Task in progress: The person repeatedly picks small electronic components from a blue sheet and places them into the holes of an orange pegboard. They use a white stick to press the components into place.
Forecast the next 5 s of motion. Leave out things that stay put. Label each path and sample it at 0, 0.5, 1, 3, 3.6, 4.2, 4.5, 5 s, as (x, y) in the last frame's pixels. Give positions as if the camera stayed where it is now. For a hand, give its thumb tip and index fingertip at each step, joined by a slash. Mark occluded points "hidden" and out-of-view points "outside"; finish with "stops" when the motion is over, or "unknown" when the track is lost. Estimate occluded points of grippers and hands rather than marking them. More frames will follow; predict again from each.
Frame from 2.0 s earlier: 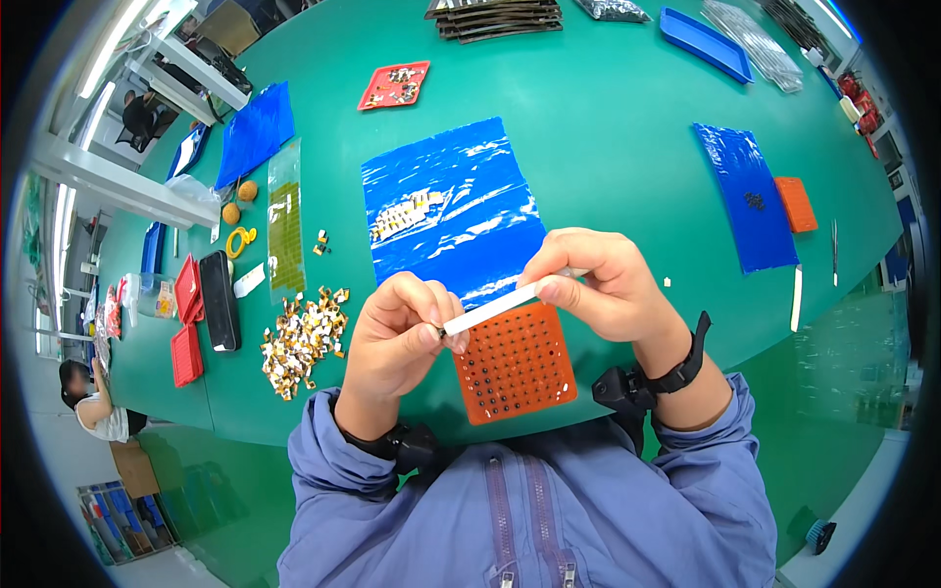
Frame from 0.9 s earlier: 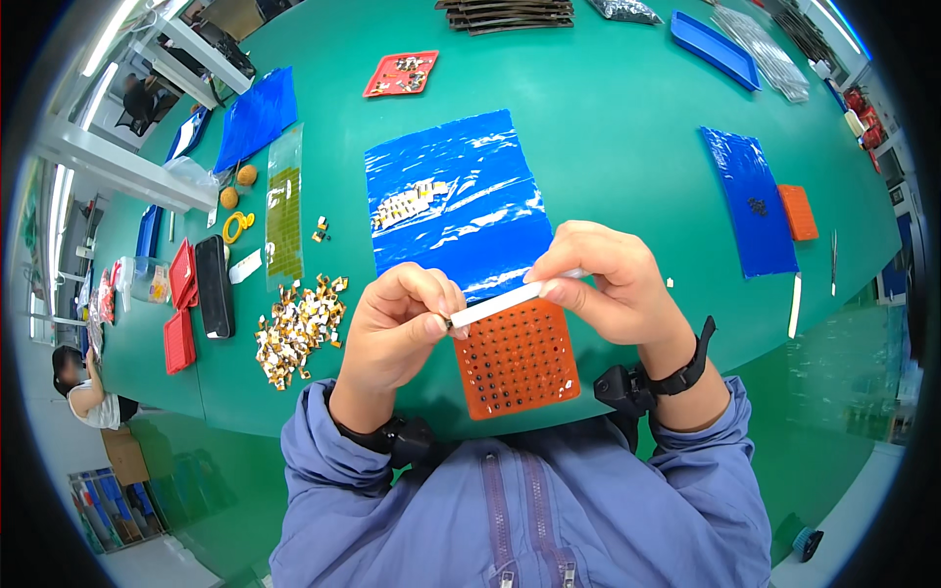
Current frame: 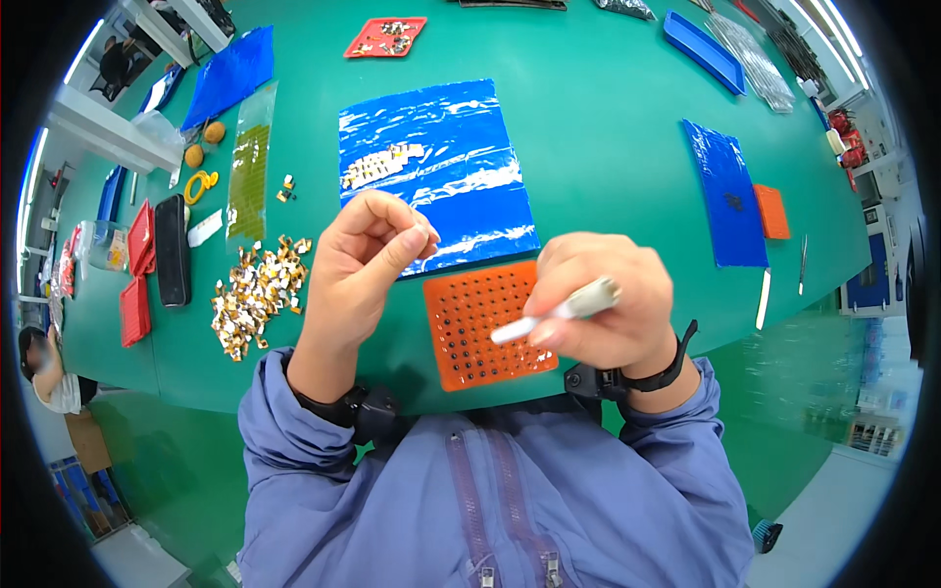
white stick tool: (551, 316) (512, 387) (591, 157) (500, 255) (497, 258) (496, 264) stops
left hand: (418, 232)/(412, 230) (438, 237)/(429, 225) (325, 238)/(320, 230) (390, 270)/(391, 265) (401, 280)/(398, 278) (401, 279)/(397, 277) (400, 276)/(397, 274) (402, 283)/(398, 277)
right hand: (517, 341)/(547, 317) (486, 404)/(513, 373) (607, 131)/(597, 139) (522, 265)/(519, 241) (522, 259)/(515, 244) (521, 266)/(518, 251) (520, 267)/(520, 243) (517, 268)/(515, 252)

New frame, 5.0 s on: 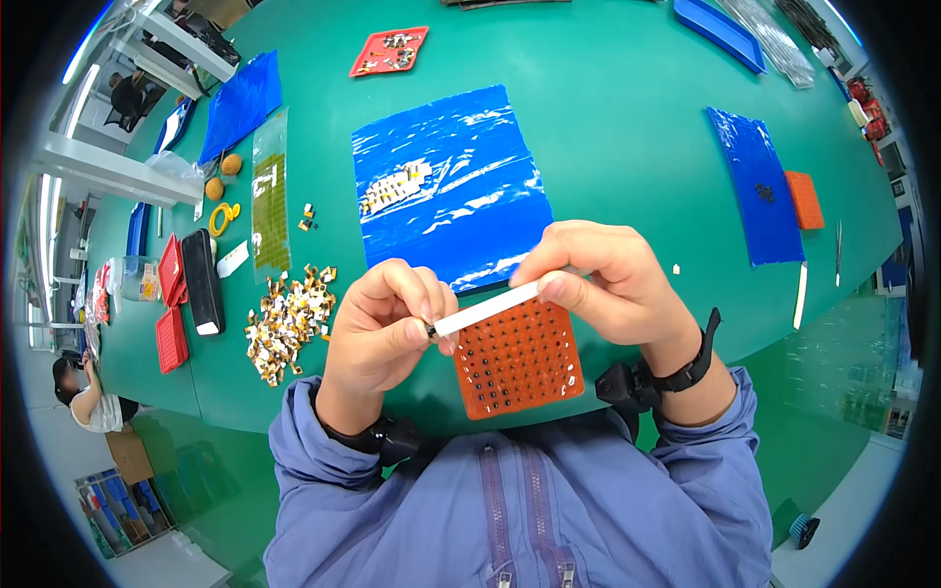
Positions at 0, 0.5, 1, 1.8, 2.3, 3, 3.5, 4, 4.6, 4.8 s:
white stick tool: (510, 298) (509, 299) (507, 301) (535, 283) (500, 355) (580, 180) (567, 198) (561, 205) (515, 248) (511, 261)
small electronic component: (431, 331) (431, 332) (429, 334) (426, 275) (472, 290) hidden hidden hidden hidden hidden
small electronic component: hidden hidden hidden hidden hidden hidden hidden hidden (417, 278) (426, 294)
left hand: (416, 325)/(414, 316) (418, 326)/(412, 318) (417, 330)/(414, 321) (417, 272)/(412, 269) (464, 289)/(459, 285) (370, 259)/(367, 255) (379, 235)/(371, 221) (410, 187)/(399, 176) (400, 276)/(397, 267) (413, 297)/(408, 283)
right hand: (536, 297)/(532, 281) (536, 293)/(531, 283) (534, 296)/(528, 279) (539, 308)/(544, 287) (470, 378)/(495, 358) (591, 144)/(586, 157) (567, 166)/(565, 178) (557, 175)/(558, 186) (542, 245)/(535, 229) (540, 261)/(532, 244)

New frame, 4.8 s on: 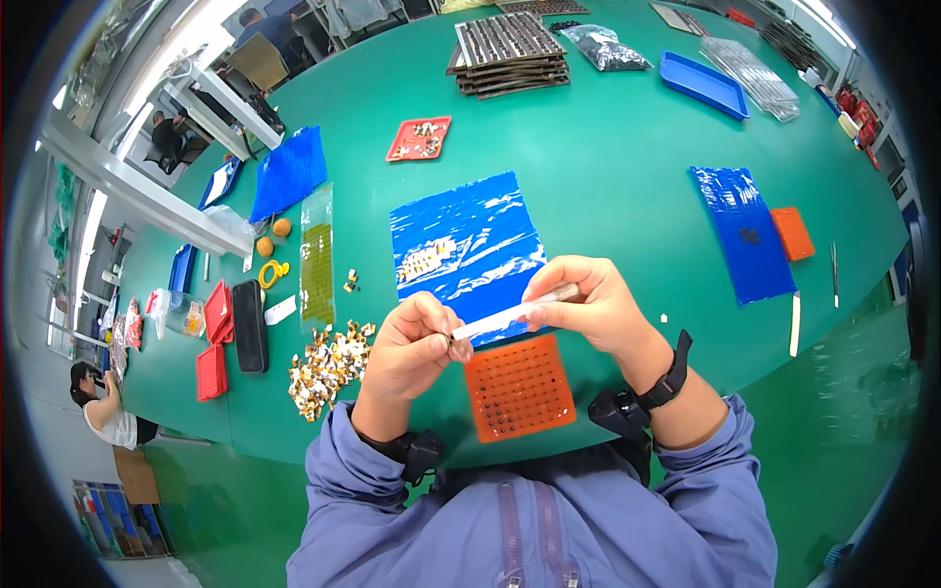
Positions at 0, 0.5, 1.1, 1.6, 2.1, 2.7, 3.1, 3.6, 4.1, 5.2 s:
white stick tool: (513, 313) (515, 318) (516, 324) (516, 327) (529, 303) (490, 371) (539, 301) (568, 261) (568, 264) (528, 332)
small electronic component: (448, 338) (451, 342) (456, 346) (456, 349) (452, 303) (492, 326) (478, 315) hidden hidden hidden
left hand: (438, 339)/(435, 330) (441, 337)/(438, 333) (446, 343)/(440, 339) (446, 345)/(441, 340) (444, 307)/(443, 306) (487, 329)/(485, 325) (473, 318)/(471, 312) (360, 338)/(354, 330) (448, 244)/(443, 235) (447, 357)/(444, 350)
right hand: (535, 312)/(529, 300) (536, 316)/(527, 306) (536, 316)/(534, 313) (536, 317)/(536, 317) (540, 313)/(538, 301) (474, 385)/(496, 376) (532, 299)/(538, 289) (571, 239)/(569, 244) (568, 244)/(567, 250) (550, 334)/(543, 317)

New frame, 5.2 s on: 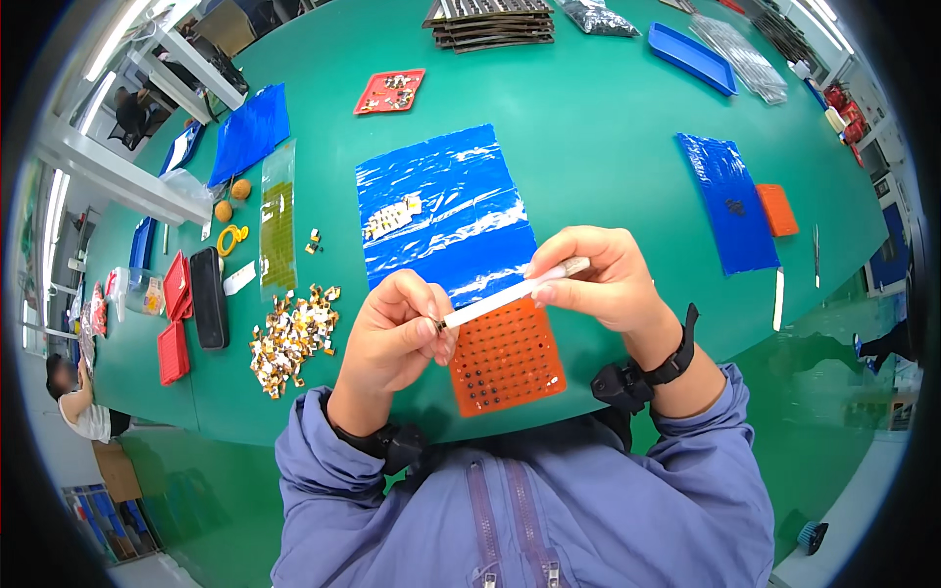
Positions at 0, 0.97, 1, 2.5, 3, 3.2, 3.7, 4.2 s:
white stick tool: (515, 293) (511, 301) (511, 302) (515, 314) (535, 338) (497, 360) (541, 277) (557, 231)
small electronic component: (440, 323) (445, 332) (444, 333) (444, 331) (452, 282) (467, 292) hidden hidden
left hand: (423, 321)/(420, 314) (435, 330)/(430, 321) (435, 330)/(430, 321) (436, 326)/(431, 320) (446, 281)/(441, 279) (459, 293)/(454, 291) (405, 280)/(402, 275) (385, 252)/(381, 240)
right hand: (539, 294)/(532, 276) (534, 292)/(533, 291) (533, 292)/(533, 291) (533, 307)/(525, 306) (516, 351)/(527, 337) (480, 377)/(495, 358) (532, 279)/(536, 265) (559, 210)/(554, 214)

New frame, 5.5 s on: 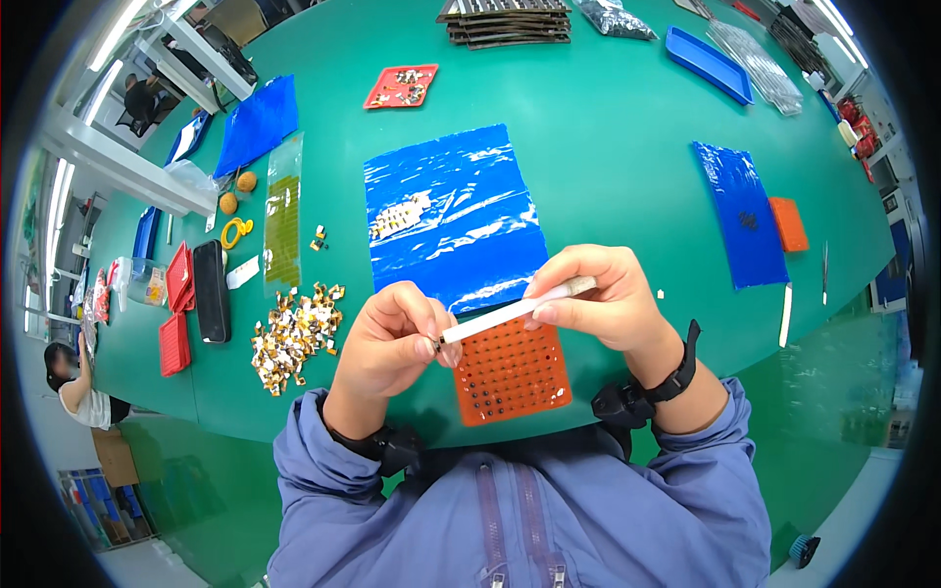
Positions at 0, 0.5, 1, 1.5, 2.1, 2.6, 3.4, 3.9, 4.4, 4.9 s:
white stick tool: (518, 309) (512, 314) (512, 321) (510, 320) (540, 309) (516, 406) (560, 236) (575, 235) (573, 246) (529, 293)
small electronic component: (438, 344) (442, 345) (444, 350) (441, 349) (432, 294) (467, 297) hidden hidden hidden hidden
left hand: (426, 342)/(420, 334) (430, 342)/(425, 336) (436, 351)/(428, 342) (435, 350)/(430, 340) (425, 293)/(420, 291) (458, 300)/(454, 301) (326, 272)/(324, 271) (408, 219)/(402, 205) (435, 202)/(425, 197) (425, 311)/(418, 305)
right hand: (541, 314)/(534, 295) (537, 305)/(530, 297) (533, 318)/(530, 305) (532, 317)/(529, 303) (546, 326)/(551, 307) (495, 425)/(509, 401) (575, 201)/(564, 211) (585, 204)/(573, 215) (582, 215)/(569, 221) (553, 297)/(545, 277)

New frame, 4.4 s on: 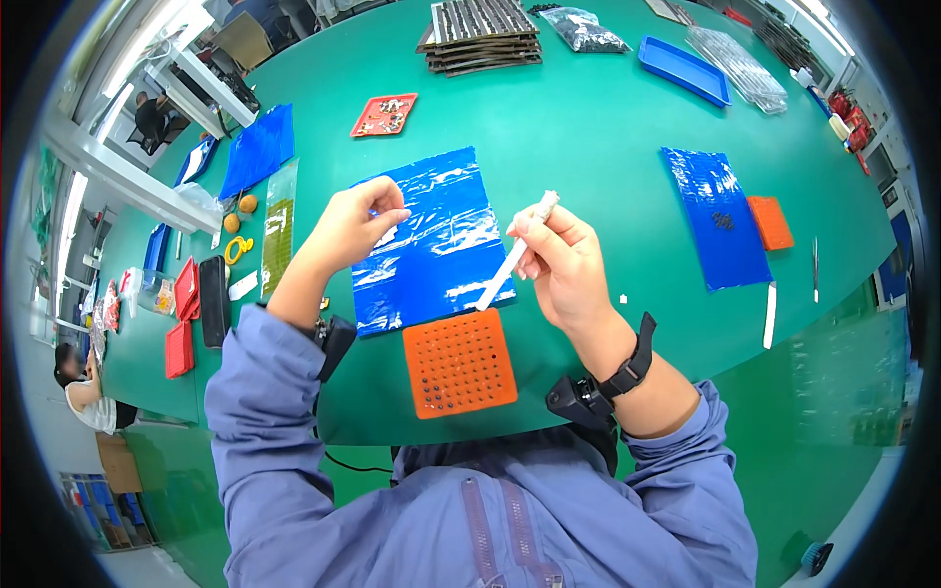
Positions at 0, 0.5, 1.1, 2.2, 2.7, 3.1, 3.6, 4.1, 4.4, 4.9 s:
white stick tool: (516, 253) (469, 295) (457, 313) (454, 321) (455, 321) (459, 323) (476, 299) (441, 381) (451, 351) (506, 223)
small electronic component: hidden (389, 320) (388, 342) (390, 348) (391, 348) (394, 348) (394, 301) (419, 302) (418, 300) hidden
left hand: (405, 221)/(397, 216) (380, 313)/(376, 308) (378, 334)/(377, 331) (382, 345)/(378, 340) (381, 344)/(377, 339) (386, 344)/(384, 339) (389, 300)/(383, 298) (410, 302)/(407, 298) (413, 302)/(413, 296) (353, 298)/(351, 293)
right hand: (522, 224)/(512, 230) (490, 298)/(484, 281) (478, 314)/(473, 301) (473, 317)/(472, 308) (475, 322)/(469, 304) (475, 313)/(476, 310) (476, 318)/(479, 299) (425, 399)/(433, 379) (440, 357)/(448, 340) (512, 198)/(510, 206)

